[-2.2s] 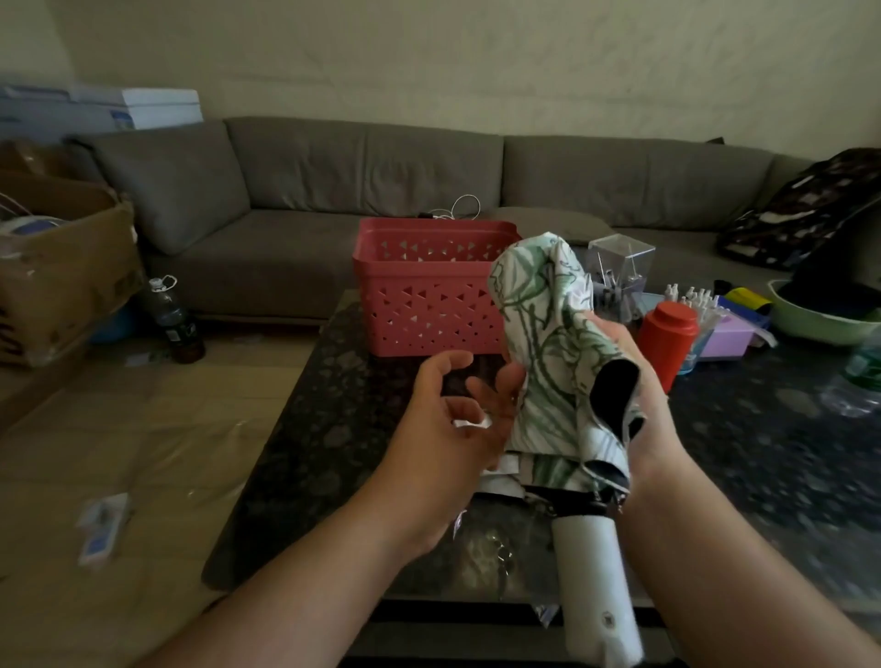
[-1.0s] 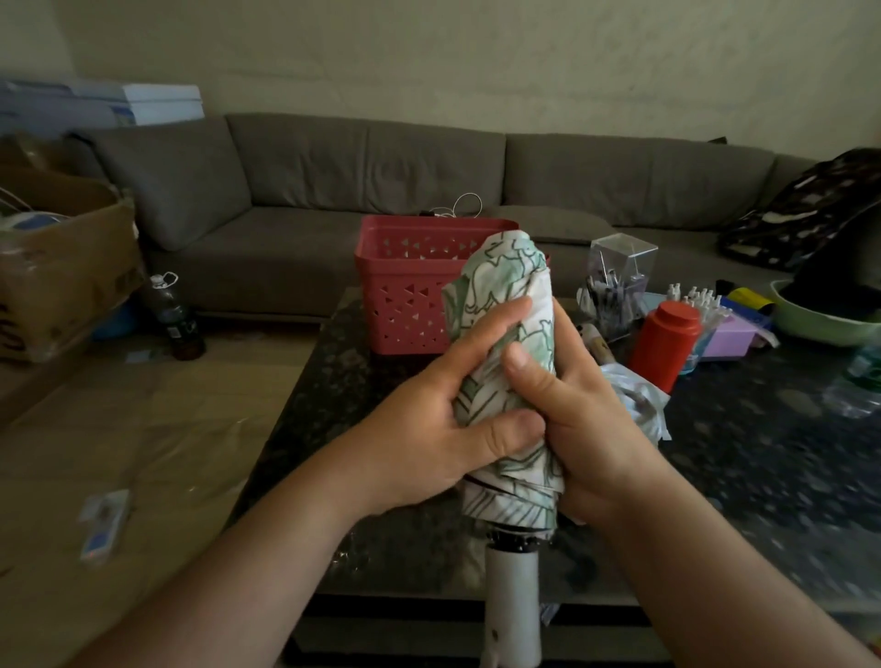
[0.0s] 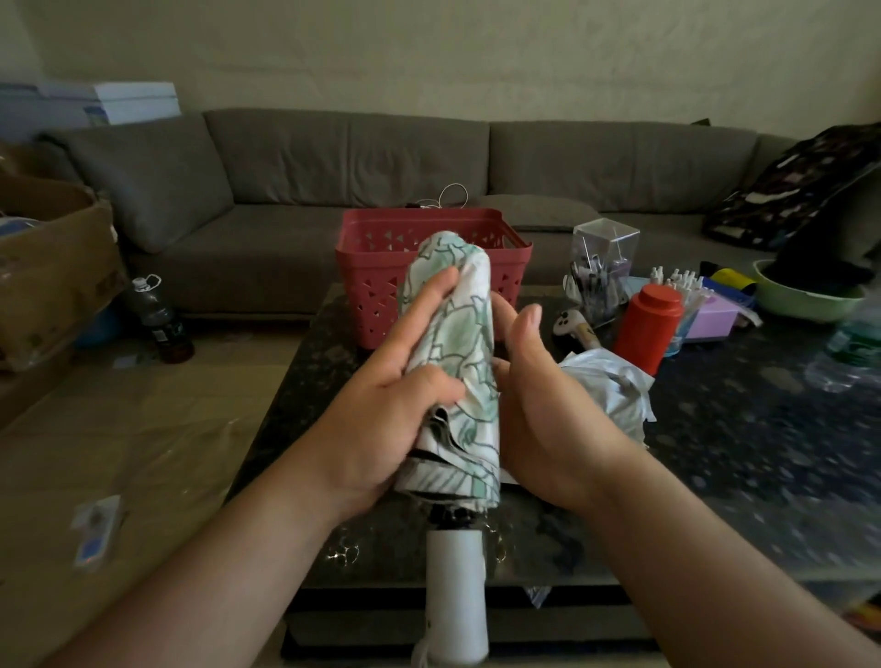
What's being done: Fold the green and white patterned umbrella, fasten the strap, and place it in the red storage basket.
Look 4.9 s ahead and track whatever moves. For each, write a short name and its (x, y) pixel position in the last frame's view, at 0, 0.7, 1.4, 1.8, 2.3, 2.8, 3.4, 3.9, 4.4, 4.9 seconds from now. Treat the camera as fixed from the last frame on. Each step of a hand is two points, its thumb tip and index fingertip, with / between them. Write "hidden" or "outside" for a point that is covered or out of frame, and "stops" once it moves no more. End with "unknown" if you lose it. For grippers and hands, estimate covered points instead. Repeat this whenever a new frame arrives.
green and white patterned umbrella: (454, 413) (370, 390) (442, 429) (460, 420) (471, 431) (446, 399) (470, 377) (487, 370) (472, 376) (497, 397)
left hand: (460, 391)/(468, 268) (368, 351)/(400, 246) (439, 404)/(471, 284) (505, 408)/(503, 297) (492, 383)/(537, 343) (448, 351)/(447, 275) (453, 308)/(437, 241) (456, 329)/(467, 294) (456, 343)/(460, 286) (518, 411)/(503, 395)
right hand: (519, 298)/(458, 281) (464, 389)/(480, 420) (510, 349)/(542, 388) (454, 384)/(466, 414) (494, 336)/(448, 398) (452, 358)/(461, 292) (493, 330)/(510, 257) (515, 313)/(545, 246) (478, 328)/(538, 236) (473, 342)/(500, 283)

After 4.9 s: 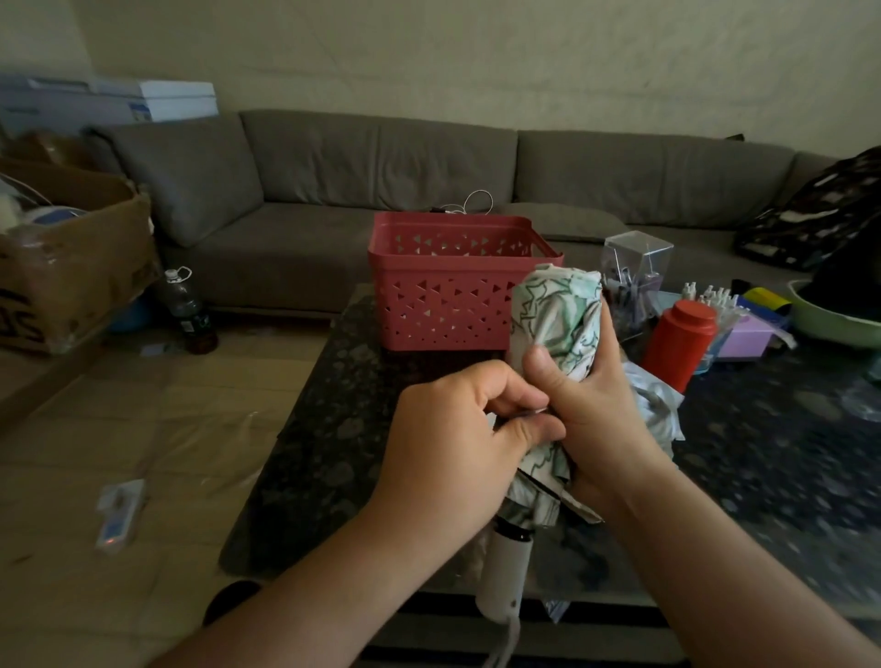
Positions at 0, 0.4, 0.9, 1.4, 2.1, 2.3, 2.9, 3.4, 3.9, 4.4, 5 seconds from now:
green and white patterned umbrella: (540, 406) (568, 389) (536, 415) (541, 412) (615, 379) (587, 381) (532, 407) (557, 369) (558, 359) (579, 335) (630, 293)
left hand: (562, 422)/(547, 404) (591, 456)/(572, 468) (520, 390)/(504, 399) (513, 398)/(509, 390) (545, 393)/(561, 384) (532, 384)/(548, 385) (514, 406)/(526, 402) (509, 401)/(516, 403) (529, 359)/(527, 365) (544, 373)/(547, 372) (537, 355)/(546, 373)
right hand: (517, 350)/(545, 292) (558, 346)/(592, 307) (516, 365)/(577, 288) (538, 362)/(572, 301) (626, 337)/(591, 275) (576, 325)/(620, 247) (545, 330)/(586, 332) (559, 317)/(572, 301) (563, 293)/(585, 260) (589, 282)/(656, 174) (655, 275)/(692, 172)

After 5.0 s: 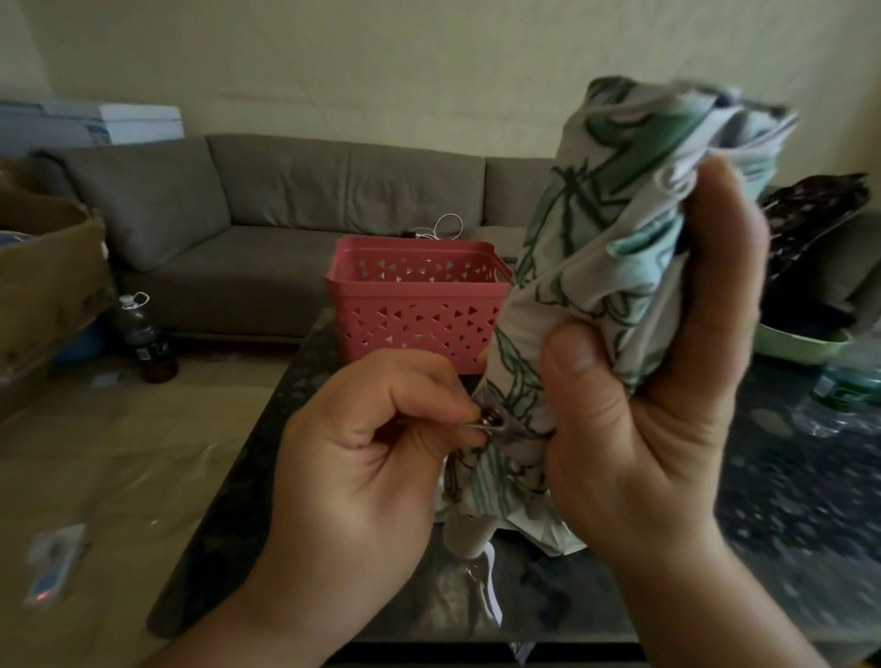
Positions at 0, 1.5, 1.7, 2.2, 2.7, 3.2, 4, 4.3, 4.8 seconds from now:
green and white patterned umbrella: (544, 337) (450, 460) (438, 482) (417, 466) (415, 487) (422, 424) (408, 427) (402, 418) (386, 428)
left hand: (460, 399)/(464, 421) (413, 371)/(409, 388) (408, 376)/(406, 388) (390, 342)/(371, 321) (451, 400)/(362, 289) (394, 328)/(315, 293) (431, 341)/(297, 280) (407, 363)/(306, 288) (398, 340)/(316, 300)
right hand: (561, 321)/(598, 217) (401, 461)/(492, 326) (400, 465)/(467, 342) (387, 468)/(384, 431) (407, 452)/(384, 466) (399, 464)/(437, 358) (410, 478)/(430, 366) (393, 490)/(411, 411) (365, 504)/(393, 437)

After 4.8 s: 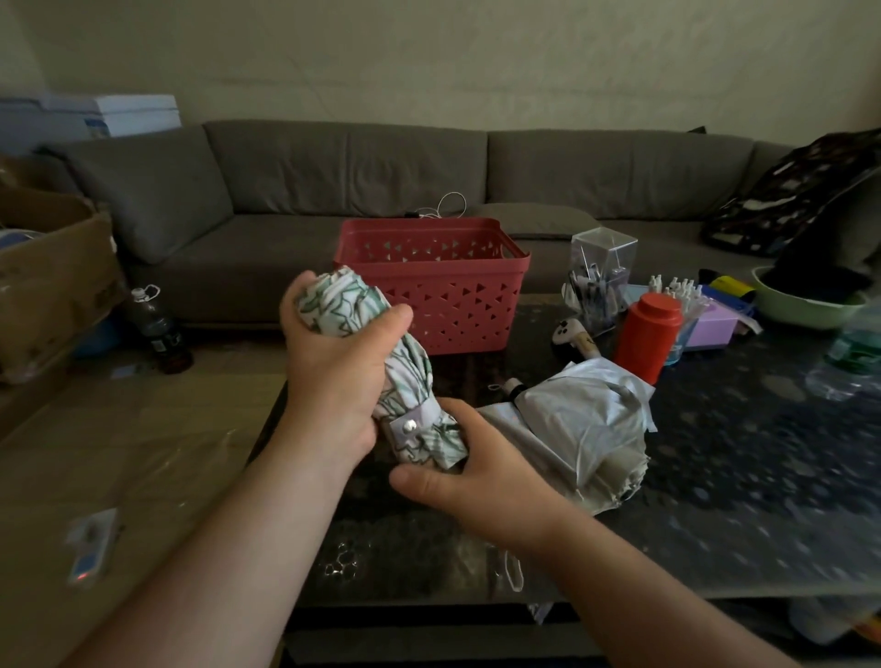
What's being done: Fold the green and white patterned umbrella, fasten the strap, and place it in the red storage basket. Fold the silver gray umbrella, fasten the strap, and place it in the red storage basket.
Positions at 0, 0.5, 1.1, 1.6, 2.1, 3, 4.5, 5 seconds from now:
green and white patterned umbrella: (402, 402) (387, 391) (368, 357) (454, 232) (432, 246) hidden hidden hidden
silver gray umbrella: (571, 430) (571, 430) (571, 430) (571, 430) (571, 430) (571, 430) (504, 366) (471, 366)
left hand: (410, 317)/(327, 281) (357, 294)/(268, 251) (320, 279)/(227, 264) (370, 217)/(355, 177) (400, 248)/(385, 234) (400, 256)/(399, 266) (413, 327)/(394, 266) (408, 357)/(411, 346)
right hand: (386, 475)/(409, 411) (488, 375)/(422, 393) (471, 407)/(448, 422) (562, 240)/(554, 249) (490, 246)/(489, 245) (486, 265)/(487, 271) (528, 417)/(543, 339) (515, 419)/(519, 334)

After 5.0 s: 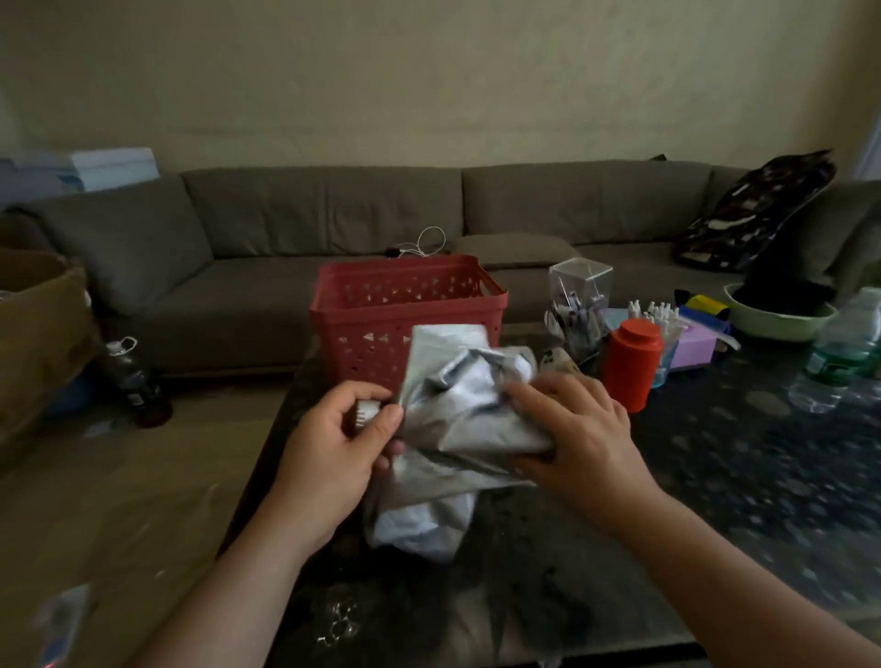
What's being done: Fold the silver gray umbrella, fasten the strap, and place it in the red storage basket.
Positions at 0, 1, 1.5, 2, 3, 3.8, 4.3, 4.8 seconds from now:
silver gray umbrella: (454, 430) (506, 357) (505, 370) (483, 378) (424, 431) (432, 385) (441, 394) (386, 362)
left hand: (392, 408)/(394, 398) (442, 462)/(460, 475) (517, 541)/(546, 537) (478, 420)/(461, 356) (411, 443)/(416, 422) (493, 401)/(395, 305) (408, 406)/(362, 386) (415, 390)/(283, 342)
right hand: (507, 464)/(504, 377) (494, 382)/(433, 405) (505, 380)/(470, 396) (530, 423)/(521, 343) (441, 431)/(421, 436) (459, 454)/(458, 375) (481, 445)/(516, 366) (438, 423)/(475, 388)

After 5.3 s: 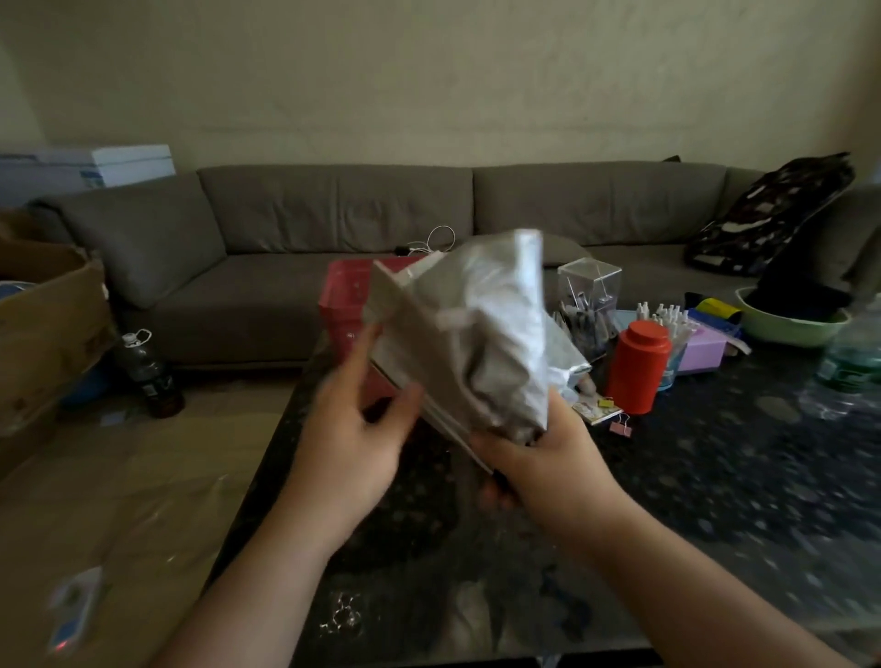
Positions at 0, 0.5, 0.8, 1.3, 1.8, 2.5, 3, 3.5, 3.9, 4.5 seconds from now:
silver gray umbrella: (468, 351) (439, 408) (447, 389) (426, 409) (444, 417) (459, 430) (471, 489) (481, 492) (474, 488) (470, 486)
left hand: (428, 371)/(388, 303) (392, 400)/(400, 340) (409, 290)/(406, 297) (325, 327)/(322, 328) (452, 411)/(408, 394) (403, 401)/(408, 388) (406, 492)/(390, 468) (425, 491)/(436, 461) (422, 486)/(418, 447) (417, 469)/(413, 430)
right hand: (465, 435)/(479, 391) (498, 454)/(472, 413) (522, 393)/(498, 410) (486, 429)/(479, 434) (471, 430)/(465, 433) (482, 453)/(487, 460) (531, 495)/(540, 478) (541, 491)/(535, 496) (501, 464)/(508, 493) (498, 468)/(506, 482)

